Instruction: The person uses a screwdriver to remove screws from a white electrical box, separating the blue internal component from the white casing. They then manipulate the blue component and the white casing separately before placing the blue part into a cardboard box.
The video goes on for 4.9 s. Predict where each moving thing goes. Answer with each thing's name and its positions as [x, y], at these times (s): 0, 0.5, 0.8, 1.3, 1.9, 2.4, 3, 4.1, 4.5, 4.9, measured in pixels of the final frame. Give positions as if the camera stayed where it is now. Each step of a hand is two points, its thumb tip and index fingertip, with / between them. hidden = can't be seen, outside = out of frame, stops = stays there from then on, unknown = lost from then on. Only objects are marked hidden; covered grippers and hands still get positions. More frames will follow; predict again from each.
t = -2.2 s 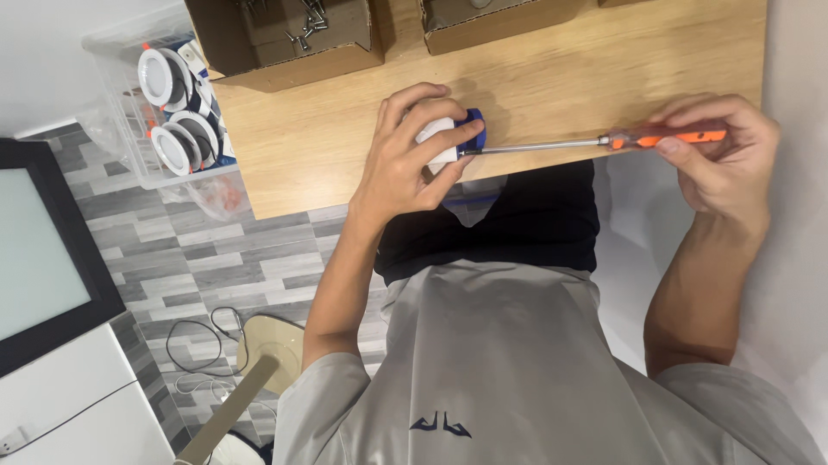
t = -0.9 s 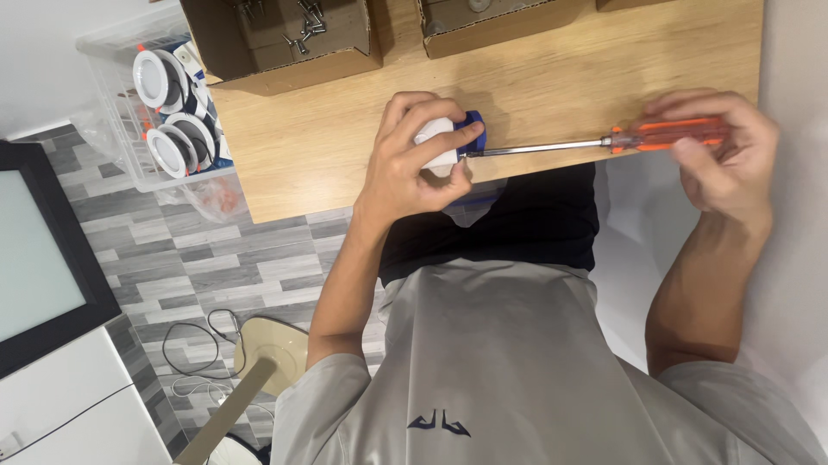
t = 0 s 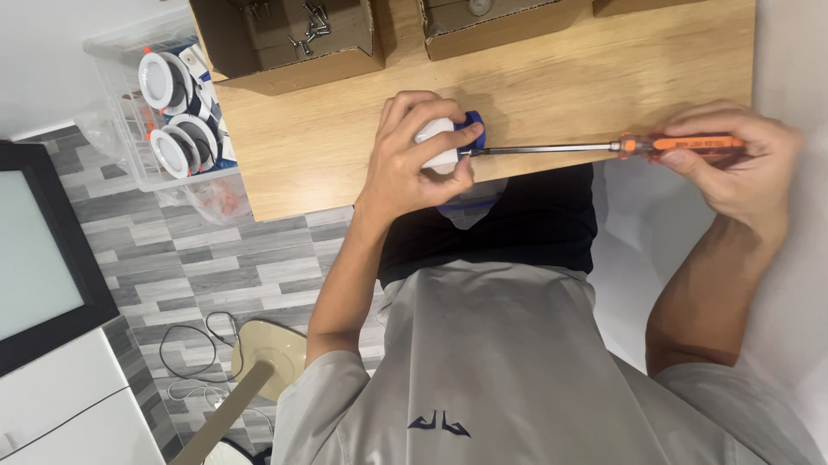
orange-handled screwdriver: [612, 147] [624, 153] [625, 148] [626, 142] [618, 141] [594, 147] [586, 148] stops
blue and black lidded socket: [472, 133] [468, 134] [466, 138] [466, 138] [457, 143] stops
small metal screw: [464, 152] [468, 157] [350, 73] hidden hidden hidden hidden hidden hidden hidden
left hand: [462, 150]/[477, 134] [465, 153]/[466, 155] [348, 70]/[341, 71] [367, 107]/[352, 120] [441, 122]/[447, 107] [475, 168]/[458, 125] stops
right hand: [661, 151]/[671, 131] [676, 164]/[693, 137] [684, 156]/[696, 138] [696, 155]/[696, 132] [699, 147]/[697, 131] [668, 146]/[666, 132] [645, 145]/[642, 133] [631, 158]/[642, 119] [640, 145]/[645, 131] [644, 125]/[638, 129]

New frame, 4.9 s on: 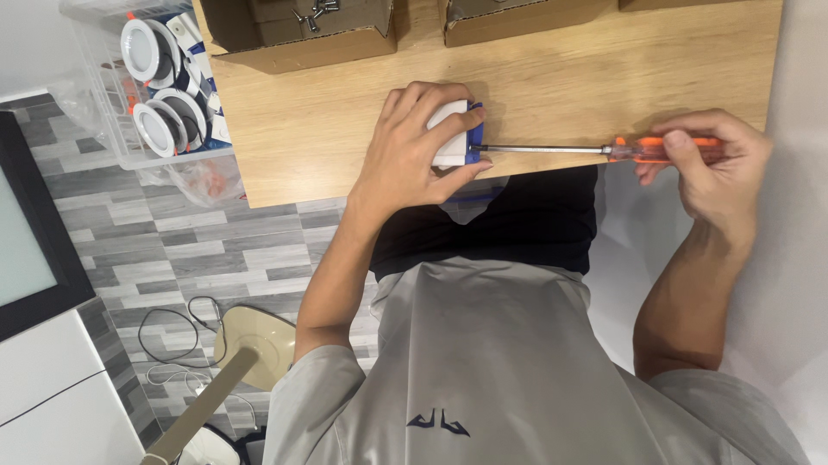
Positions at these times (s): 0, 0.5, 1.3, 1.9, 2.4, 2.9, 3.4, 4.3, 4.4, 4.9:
orange-handled screwdriver: [603, 150] [603, 148] [604, 146] [606, 150] [608, 151] [604, 150] [607, 151] [607, 151] [610, 156] [622, 157]
left hand: [492, 159]/[478, 119] [493, 159]/[479, 119] [492, 159]/[478, 119] [493, 156]/[478, 119] [466, 155]/[476, 119] [465, 155]/[476, 120] [467, 154]/[478, 119] [467, 154]/[476, 121] [465, 153]/[475, 122] [483, 148]/[480, 148]
right hand: [665, 128]/[657, 132] [676, 125]/[660, 126] [654, 148]/[670, 134] [661, 154]/[671, 139] [663, 146]/[664, 139] [673, 135]/[662, 137] [663, 146]/[660, 138] [655, 167]/[667, 131] [655, 167]/[668, 146] [674, 169]/[691, 150]

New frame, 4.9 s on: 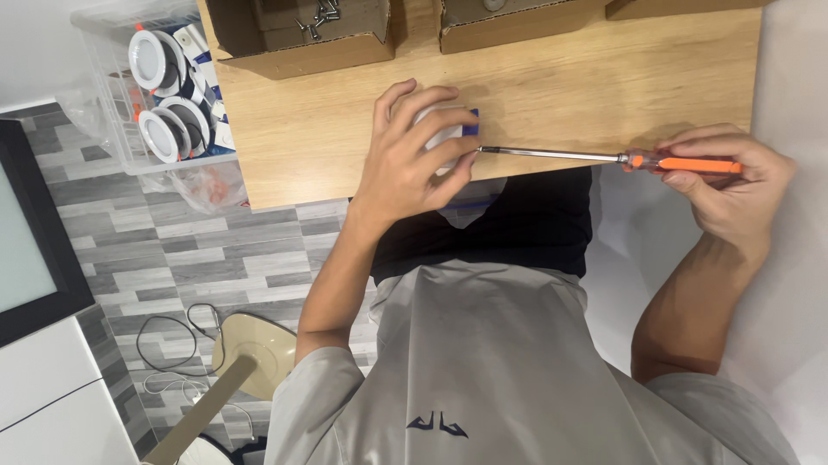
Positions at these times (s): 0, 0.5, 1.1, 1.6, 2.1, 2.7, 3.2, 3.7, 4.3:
orange-handled screwdriver: [613, 159] [623, 148] [605, 115] [582, 99] [581, 93] stops
white electrical box casing: [441, 136] [441, 137] [441, 137] [452, 141] [453, 143] [474, 145] [487, 133] [484, 121] [484, 121]
blue and black lidded socket: [471, 129] [473, 139] [473, 139] [471, 139] [476, 135] [478, 141] [456, 121] [459, 138] [463, 154]
black rubber gasket: hidden hidden hidden hidden hidden hidden hidden [447, 139] [463, 153]
small metal screw: [477, 150] [357, 44] hidden hidden hidden hidden hidden hidden hidden
left hand: [477, 148]/[475, 148] [358, 46]/[349, 50] [464, 138]/[446, 108] [481, 172]/[483, 115] [502, 175]/[486, 110] [501, 179]/[491, 119] [457, 167]/[454, 86] [446, 179]/[437, 100] [425, 164]/[455, 102]
right hand: [663, 170]/[680, 152] [671, 166]/[684, 143] [640, 131]/[659, 119] [614, 113]/[628, 100] [522, 160]/[547, 105] [464, 179]/[484, 90] [466, 169]/[489, 82] [482, 192]/[509, 132] [463, 187]/[471, 183]

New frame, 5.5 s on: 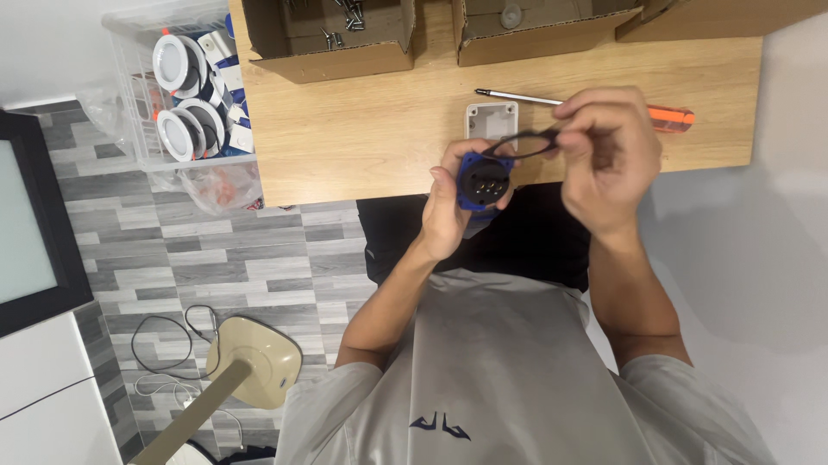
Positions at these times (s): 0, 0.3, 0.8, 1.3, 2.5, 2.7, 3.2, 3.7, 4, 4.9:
orange-handled screwdriver: [588, 105] [588, 105] [588, 105] [588, 105] [605, 157] [561, 210] [523, 219] [528, 207] [514, 223] [508, 224]
blue and black lidded socket: [484, 181] [484, 193] [481, 191] [482, 187] [469, 164] [465, 159] [459, 154] [459, 155] [453, 161] [450, 164]
black rubber gasket: [523, 145] [589, 77] hidden hidden hidden hidden hidden hidden hidden hidden
left hand: [432, 169]/[493, 155] [434, 181]/[495, 170] [435, 182]/[490, 171] [441, 179]/[490, 164] [423, 157]/[474, 132] [424, 156]/[469, 127] [424, 162]/[457, 126] [437, 162]/[455, 147] [433, 161]/[443, 153] [433, 167]/[440, 157]
right hand: [565, 129]/[570, 128] [649, 72]/[649, 73] outside unknown

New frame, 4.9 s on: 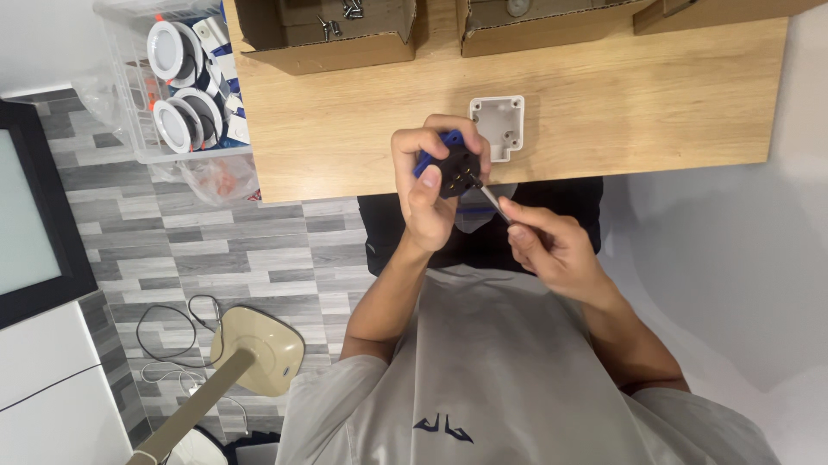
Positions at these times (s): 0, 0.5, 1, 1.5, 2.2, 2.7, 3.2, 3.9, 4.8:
orange-handled screwdriver: [511, 225] [516, 218] [513, 211] [507, 228] [502, 226] [498, 239] [492, 241] [528, 245] [538, 347]
blue and black lidded socket: [452, 165] [451, 162] [454, 161] [454, 165] [446, 163] [446, 169] [443, 169] [427, 186] [458, 257]
left hand: [434, 169]/[442, 157] [431, 165]/[439, 155] [435, 165]/[444, 155] [434, 166]/[444, 156] [428, 164]/[435, 155] [426, 172]/[434, 159] [424, 173]/[432, 160] [426, 214]/[387, 143] [433, 268]/[458, 216]
right hand: [517, 228]/[498, 202] [519, 223]/[504, 199] [523, 217]/[501, 195] [512, 231]/[494, 204] [503, 228]/[485, 204] [500, 240]/[479, 213] [494, 244]/[477, 218] [516, 245]/[508, 248] [482, 301]/[497, 292]

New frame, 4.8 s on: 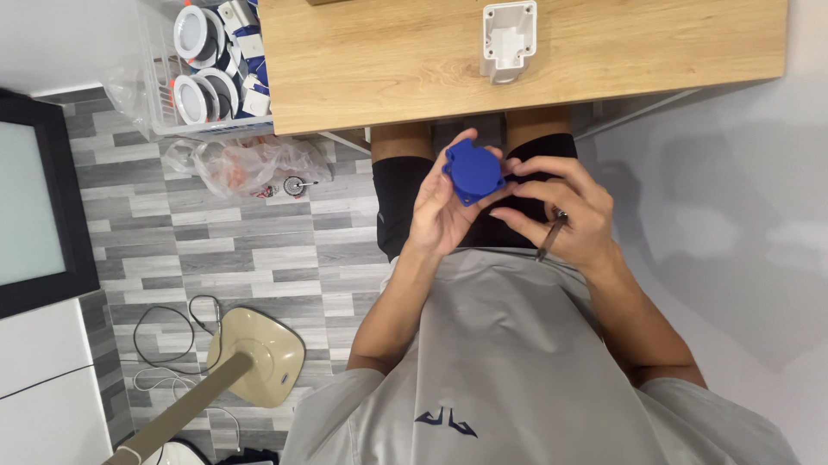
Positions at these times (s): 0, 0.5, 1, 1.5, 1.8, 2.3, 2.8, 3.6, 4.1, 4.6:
orange-handled screwdriver: [560, 221] [530, 212] [542, 188] [562, 151] [571, 138] [554, 159] [542, 163] [538, 174] [561, 168] [567, 164]
blue and black lidded socket: [472, 172] [474, 169] [490, 162] [487, 172] [488, 170] [481, 167] [486, 155] [487, 150] [496, 152] [503, 144]
left hand: [447, 179]/[471, 133] [444, 159]/[480, 127] [455, 151]/[488, 127] [460, 148]/[506, 138] [463, 144]/[510, 134] [457, 143]/[506, 132] [451, 140]/[497, 125] [471, 146]/[494, 119] [517, 175]/[499, 110] [498, 157]/[489, 113]
right hand: [498, 202]/[514, 187] [476, 190]/[483, 163] [483, 181]/[490, 147] [530, 128]/[516, 135] [542, 119]/[526, 145] [521, 130]/[508, 133] [485, 162]/[493, 131] [480, 168]/[494, 139] [522, 154]/[519, 133] [526, 149]/[525, 128]

